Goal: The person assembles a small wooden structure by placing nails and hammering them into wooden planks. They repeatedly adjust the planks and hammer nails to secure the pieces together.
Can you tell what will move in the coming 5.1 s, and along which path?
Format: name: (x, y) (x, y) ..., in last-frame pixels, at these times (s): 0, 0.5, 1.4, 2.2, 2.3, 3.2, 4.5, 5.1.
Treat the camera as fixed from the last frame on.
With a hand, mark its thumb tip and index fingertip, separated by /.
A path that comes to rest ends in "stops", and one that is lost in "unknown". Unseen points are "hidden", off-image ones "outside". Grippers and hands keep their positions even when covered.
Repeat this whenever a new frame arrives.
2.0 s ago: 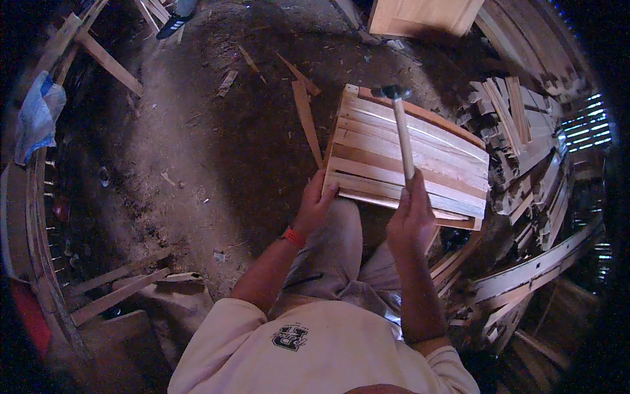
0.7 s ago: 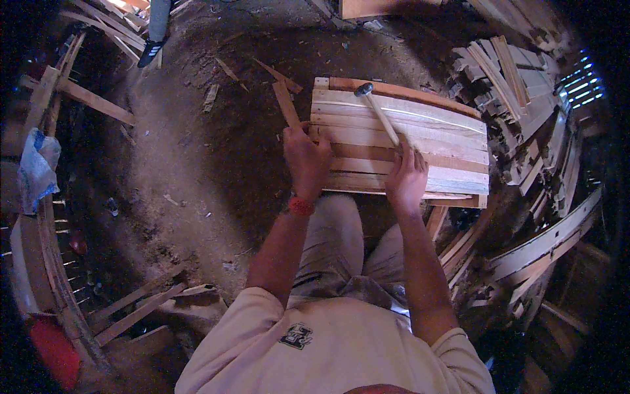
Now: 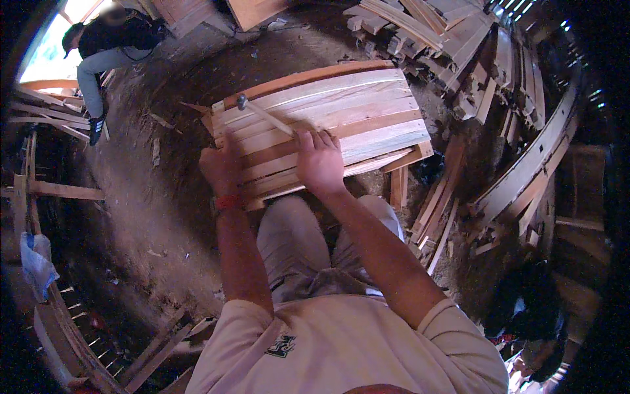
hammer with wooden handle: (270, 118) (266, 116) (264, 121) (271, 117) (271, 117) (430, 123) (407, 114) (270, 140)
left hand: (229, 129)/(217, 155) (218, 134)/(212, 153) (215, 147)/(213, 151) (221, 152)/(220, 160) (222, 154)/(220, 160) (231, 160)/(215, 155) (236, 167)/(222, 160) (225, 158)/(221, 154)
right hand: (300, 145)/(303, 132) (297, 145)/(298, 133) (294, 150)/(293, 131) (299, 144)/(302, 130) (300, 144)/(302, 130) (432, 158)/(437, 149) (430, 162)/(433, 152) (298, 174)/(299, 158)

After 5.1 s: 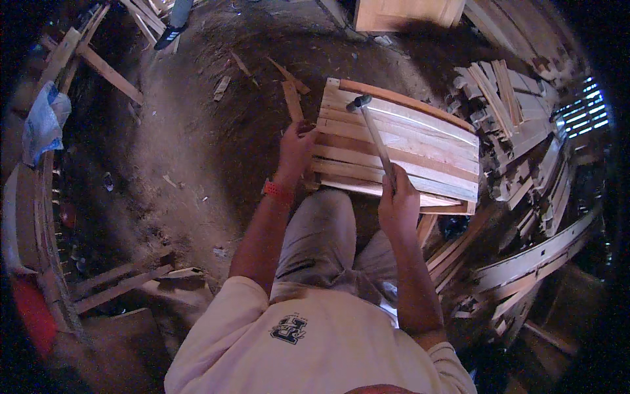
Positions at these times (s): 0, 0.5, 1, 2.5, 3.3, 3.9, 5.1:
hammer with wooden handle: (376, 138) (385, 132) (371, 129) (386, 224) (392, 216) (388, 212) (352, 190)
left hand: (315, 129)/(309, 123) (320, 123)/(315, 124) (316, 117)/(309, 116) (321, 131)/(316, 115) (320, 129)/(315, 113) (323, 128)/(318, 111) (320, 134)/(318, 118)
right hand: (386, 177)/(391, 165) (391, 168)/(397, 156) (378, 165)/(385, 156) (391, 257)/(385, 257) (385, 246)/(389, 241) (379, 238)/(382, 234) (359, 190)/(350, 189)

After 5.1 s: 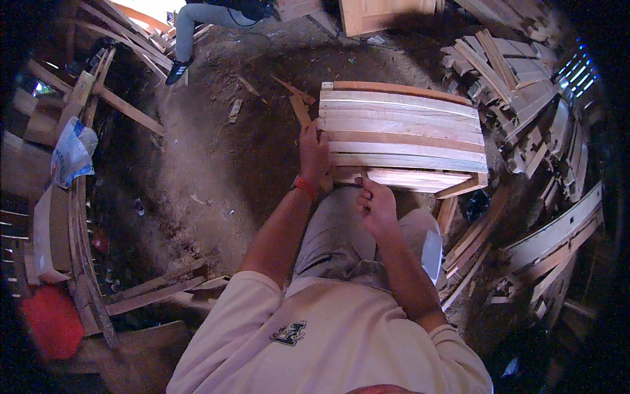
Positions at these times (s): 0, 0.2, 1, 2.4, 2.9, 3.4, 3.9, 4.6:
hammer with wooden handle: (361, 181) (363, 183) (360, 183) (381, 202) (357, 125) (355, 130) (357, 134) (357, 138)
right hand: (367, 179)/(359, 181) (371, 182)/(363, 182) (369, 184)/(357, 184) (403, 243)/(402, 232) (373, 152)/(377, 148) (370, 157)/(373, 153) (370, 163)/(373, 158) (369, 164)/(374, 161)

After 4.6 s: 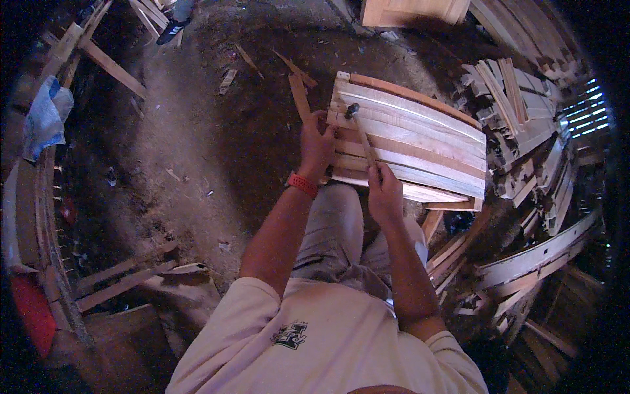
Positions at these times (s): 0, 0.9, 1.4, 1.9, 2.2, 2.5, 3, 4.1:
hammer with wooden handle: (363, 138) (361, 134) (362, 135) (368, 125) (366, 119) (368, 118) (358, 133) (360, 133)
left hand: (334, 125)/(328, 118) (317, 108)/(320, 121) (320, 114)/(318, 119) (325, 121)/(329, 141) (329, 120)/(332, 141) (329, 122)/(330, 141) (333, 122)/(333, 138) (332, 162)/(334, 152)
right hand: (372, 169)/(376, 165) (369, 161)/(371, 159) (369, 164)/(371, 155) (377, 162)/(378, 158) (374, 160)/(375, 155) (377, 156)/(378, 154) (375, 161)/(377, 157) (373, 169)/(379, 153)

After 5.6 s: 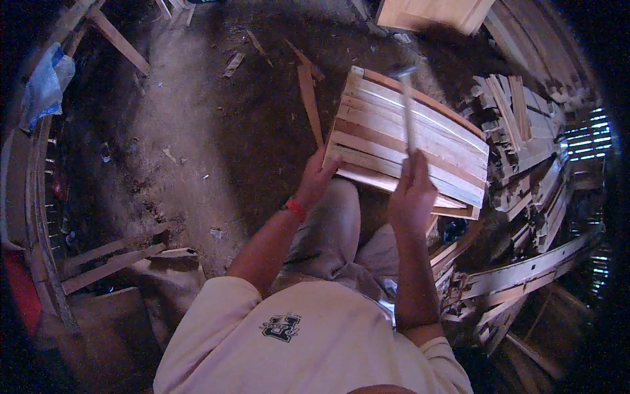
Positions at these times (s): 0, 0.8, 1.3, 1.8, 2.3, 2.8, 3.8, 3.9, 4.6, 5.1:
hammer with wooden handle: (409, 116) (433, 119) (377, 129) (438, 112) (375, 135) (408, 119) (369, 135) (404, 120) (374, 131) (385, 119)
right hand: (404, 164)/(407, 154) (408, 166)/(414, 156) (389, 165)/(392, 159) (408, 166)/(414, 150) (389, 167)/(397, 153) (404, 167)/(415, 151) (385, 171)/(390, 159) (400, 167)/(408, 151) (389, 169)/(398, 156) (390, 166)/(400, 150)

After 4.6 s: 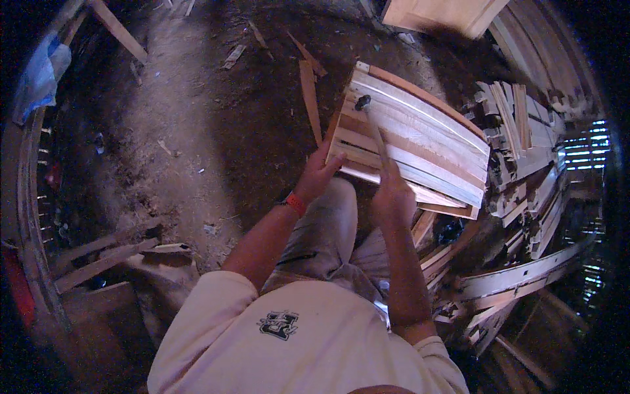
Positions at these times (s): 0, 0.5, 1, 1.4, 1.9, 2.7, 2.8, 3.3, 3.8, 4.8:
hammer with wooden handle: (375, 133) (388, 122) (388, 153) (420, 269) (412, 254) hidden hidden hidden hidden hidden
slatted wooden structure: (409, 140) (407, 139) (417, 148) (411, 150) (402, 145) (416, 147) (412, 153) (402, 152) (406, 149) (417, 150)
left hand: (342, 156)/(344, 144) (341, 156)/(342, 143) (337, 154)/(339, 145) (323, 146)/(321, 132) (344, 101)/(327, 83) (345, 124)/(310, 99) (337, 129)/(300, 106) (320, 140)/(291, 115) (311, 142)/(295, 111) (343, 129)/(324, 98)
right hand: (389, 173)/(398, 160) (390, 170)/(401, 155) (389, 205)/(398, 193) (405, 291)/(410, 289) (405, 267)/(410, 265) (469, 200)/(468, 206) (465, 203)/(466, 209) (461, 199)/(464, 204) (461, 193)/(464, 197) (465, 189)/(466, 196)

